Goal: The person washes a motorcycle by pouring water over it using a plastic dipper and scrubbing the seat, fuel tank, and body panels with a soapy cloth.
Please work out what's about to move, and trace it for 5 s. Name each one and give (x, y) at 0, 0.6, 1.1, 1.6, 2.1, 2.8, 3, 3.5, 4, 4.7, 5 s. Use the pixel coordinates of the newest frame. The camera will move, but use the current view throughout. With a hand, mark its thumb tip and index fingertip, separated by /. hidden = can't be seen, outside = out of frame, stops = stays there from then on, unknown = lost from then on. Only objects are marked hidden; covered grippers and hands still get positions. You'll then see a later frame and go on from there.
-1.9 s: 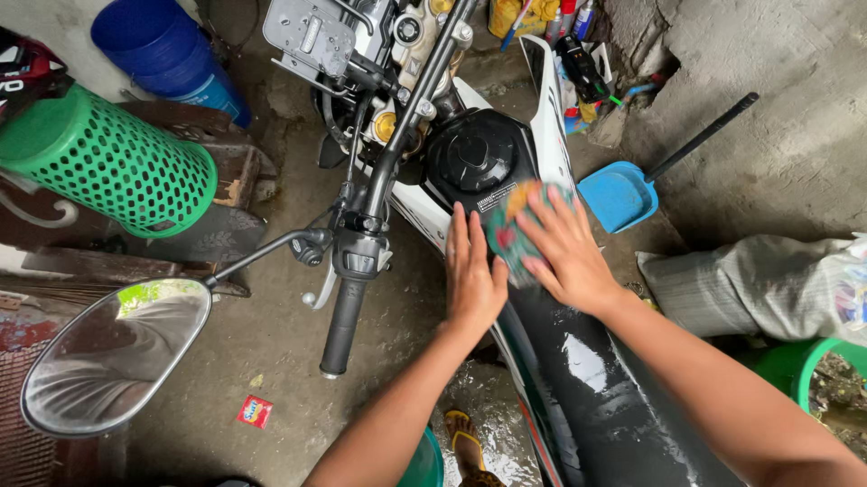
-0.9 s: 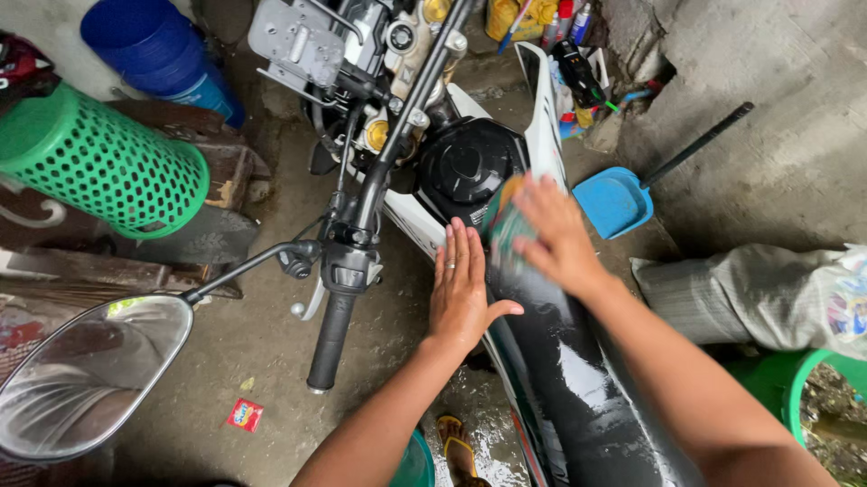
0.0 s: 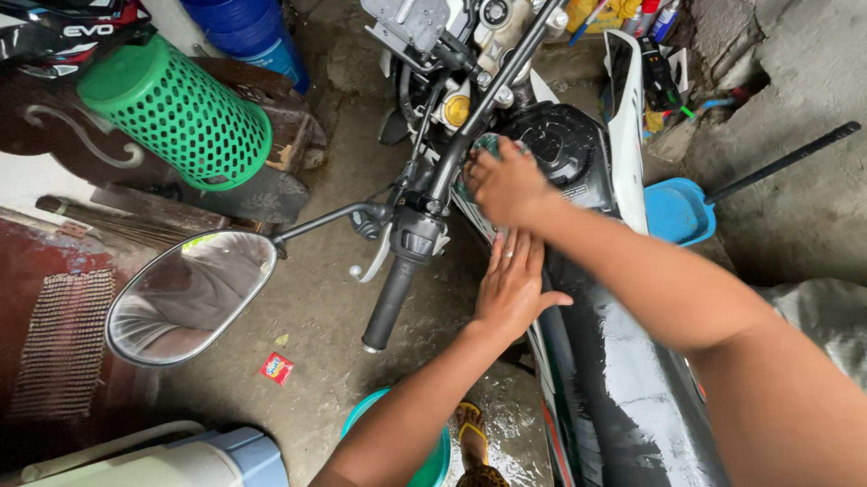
green patterned cloth: (488, 162) (558, 209) (600, 256) (616, 223) (615, 73) (615, 41) (629, 108) (632, 139) (654, 240) (617, 160) (649, 341)
left hand: (564, 306)/(534, 232) (540, 315)/(515, 256) (594, 197)/(585, 153) (607, 197)/(609, 147) (617, 207)/(623, 157) (621, 205)/(632, 168) (622, 201)/(631, 165) (616, 202)/(624, 163) (609, 199)/(620, 161) (582, 259)/(549, 206) (551, 298)/(523, 248)
right hand: (479, 197)/(471, 176) (560, 242)/(559, 196) (596, 291)/(604, 239) (616, 266)/(621, 222) (621, 74)/(631, 53) (619, 40)/(611, 39) (631, 113)/(632, 94) (632, 148)/(632, 138) (659, 260)/(657, 226) (623, 180)/(626, 157) (646, 377)/(650, 327)

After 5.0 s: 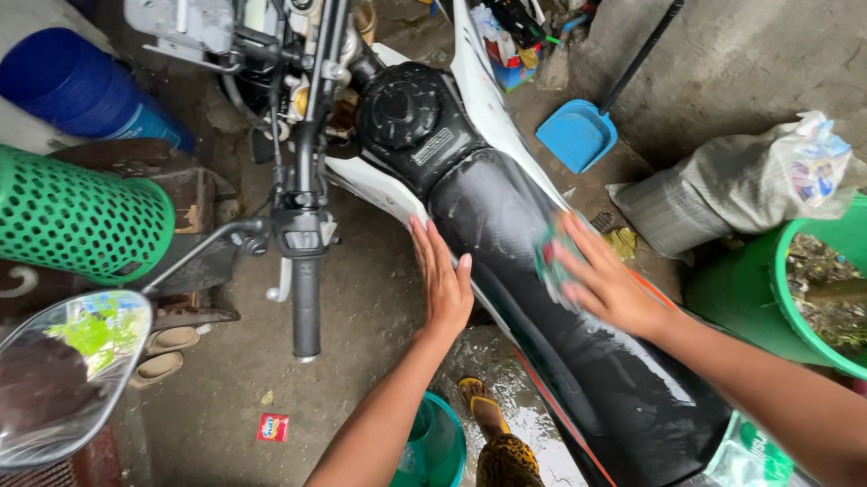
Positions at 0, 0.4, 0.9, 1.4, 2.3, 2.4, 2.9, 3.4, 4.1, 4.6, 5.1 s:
green patterned cloth: (555, 257) (443, 124) (388, 179) (372, 175) (345, 168) (368, 184) (455, 262) (484, 304) (572, 290) (585, 401) (726, 422)
green and silver foil sachet: (752, 456) (752, 456) (752, 456) (752, 456) (752, 456) (752, 456) (752, 456) (752, 456) (752, 456) (721, 433) (718, 385)
left hand: (468, 256)/(427, 223) (447, 285)/(425, 254) (413, 325)/(394, 294) (382, 340)/(364, 312) (409, 358)/(398, 327) (417, 364)/(407, 334) (446, 414)/(440, 381) (460, 425)/(455, 392) (502, 416)/(498, 382) outside/(737, 414) (699, 397)/(716, 366)
right hand: (566, 288)/(551, 245) (425, 156)/(423, 109) (368, 238)/(364, 199) (337, 210)/(325, 192) (354, 216)/(340, 192) (368, 224)/(344, 191) (456, 294)/(426, 261) (524, 339)/(527, 338) (525, 296)/(563, 263) (557, 442)/(563, 402) (686, 424)/(731, 408)

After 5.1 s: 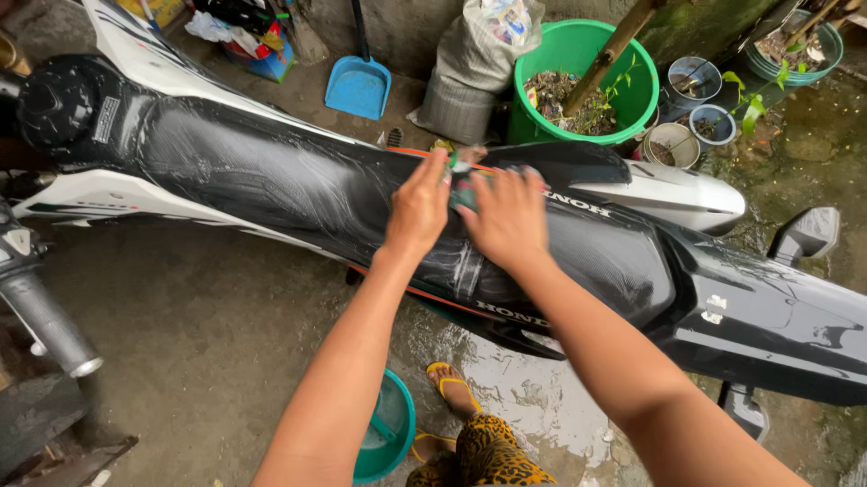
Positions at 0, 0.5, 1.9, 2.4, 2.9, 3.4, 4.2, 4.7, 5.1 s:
green patterned cloth: (485, 189) (619, 229) (455, 154) (491, 181) (492, 208) (579, 234) (811, 322) (830, 333) (707, 308)
green and silver foil sachet: (458, 165) (389, 174) (315, 195) (377, 185) (408, 226) (445, 251) (536, 269) (542, 267) (544, 268)
left hand: (448, 181)/(444, 151) (376, 190)/(378, 170) (304, 202)/(310, 202) (368, 190)/(373, 191) (397, 230)/(401, 228) (432, 252)/(432, 245) (522, 264)/(518, 260) (529, 259)/(523, 254) (531, 259)/(525, 258)
right hand: (464, 212)/(481, 177) (570, 240)/(597, 200) (441, 152)/(430, 151) (490, 187)/(479, 165) (449, 241)/(460, 210) (531, 261)/(557, 229) (766, 322)/(794, 302) (791, 331)/(831, 316) (667, 339)/(671, 302)

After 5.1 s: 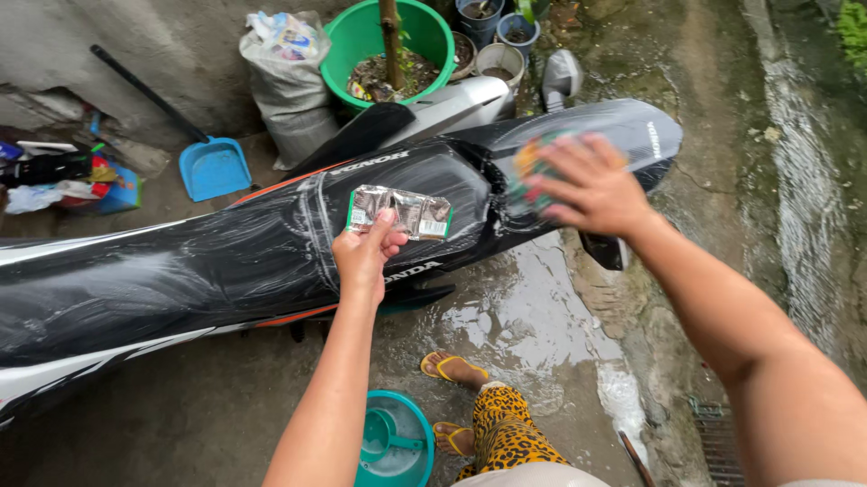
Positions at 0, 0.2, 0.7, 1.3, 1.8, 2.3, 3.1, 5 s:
green patterned cloth: (553, 168) (589, 142) (532, 146) (608, 148) (575, 170) (371, 219) (414, 231) hidden
green and silver foil sachet: (400, 214) (397, 216) (383, 216) (387, 219) (339, 242) (270, 277) (235, 264) (308, 324)
left hand: (386, 213)/(388, 214) (386, 212)/(390, 219) (374, 213)/(376, 219) (379, 223)/(380, 228) (331, 246)/(333, 246) (258, 276)/(260, 278) (224, 255)/(223, 252) (307, 315)/(307, 311)
right hand: (541, 212)/(523, 180) (567, 171)/(563, 138) (532, 173)/(525, 138) (561, 150)/(609, 128) (541, 180)/(553, 153) (362, 248)/(356, 215) (392, 261)/(399, 229) (395, 239)/(394, 237)

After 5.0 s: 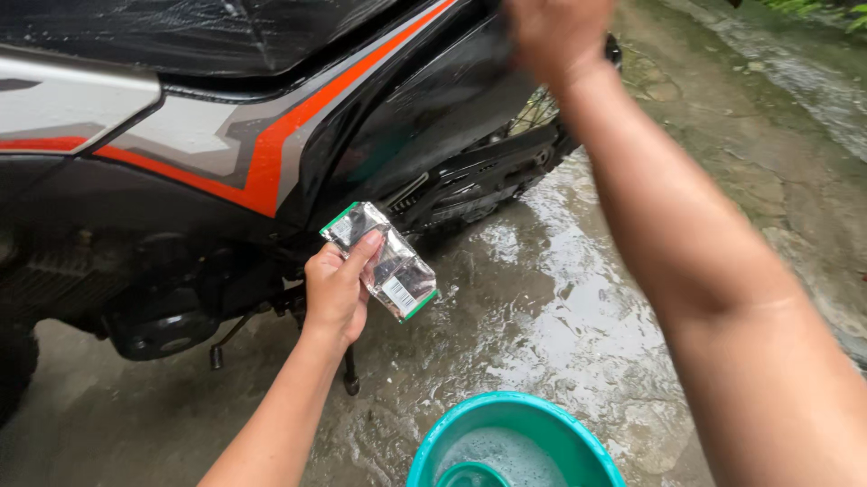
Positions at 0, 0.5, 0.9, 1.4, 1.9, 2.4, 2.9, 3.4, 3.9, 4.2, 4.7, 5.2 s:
green patterned cloth: hidden hidden (454, 78) (393, 146) (502, 365) (608, 385) (612, 378) (569, 316) (561, 277) (472, 289) (409, 326) (417, 328)
green and silver foil sachet: (381, 260) (388, 266) (319, 312) (335, 353) (444, 431) (465, 458) (466, 414) (437, 358) (414, 359) (405, 325) (354, 313) (353, 317)
teal plastic basin with dipper: (515, 460) (515, 460) (515, 460) (515, 460) (515, 460) (561, 454) (571, 449) (530, 399) (495, 396) stops
left hand: (375, 236)/(372, 235) (377, 249)/(373, 244) (309, 304)/(302, 293) (327, 346)/(328, 349) (443, 414)/(439, 420) (468, 439)/(466, 445) (464, 407)/(473, 411) (435, 346)/(438, 351) (409, 344)/(412, 351) (402, 317)/(402, 310) (395, 327)/(382, 317) (396, 333)/(384, 335)
right hand: (502, 19)/(502, 5) (443, 45)/(479, 9) (458, 106)/(473, 57) (384, 170)/(401, 130) (484, 352)/(488, 344) (580, 388)/(582, 378) (586, 365)/(590, 369) (548, 309)/(556, 312) (550, 269)/(550, 276) (495, 264)/(460, 265) (411, 302)/(387, 304) (434, 285)/(388, 292)

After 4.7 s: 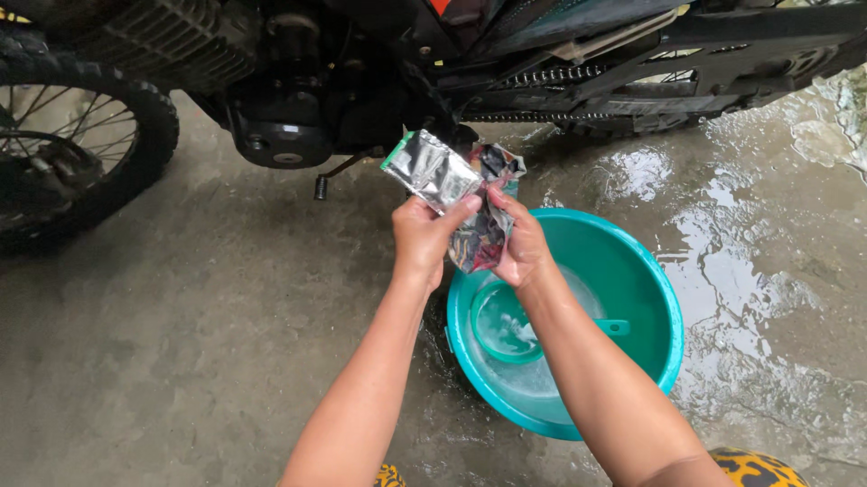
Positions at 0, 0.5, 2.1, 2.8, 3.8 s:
green patterned cloth: (488, 214) (497, 211) outside outside outside
green and silver foil sachet: (436, 176) (433, 183) (382, 203) (398, 219) (377, 207)
left hand: (474, 205)/(463, 191) (472, 214)/(459, 212) (418, 211)/(409, 198) (432, 229)/(424, 215) (417, 216)/(409, 205)
right hand: (499, 187)/(472, 183) (533, 166)/(478, 164) outside outside outside

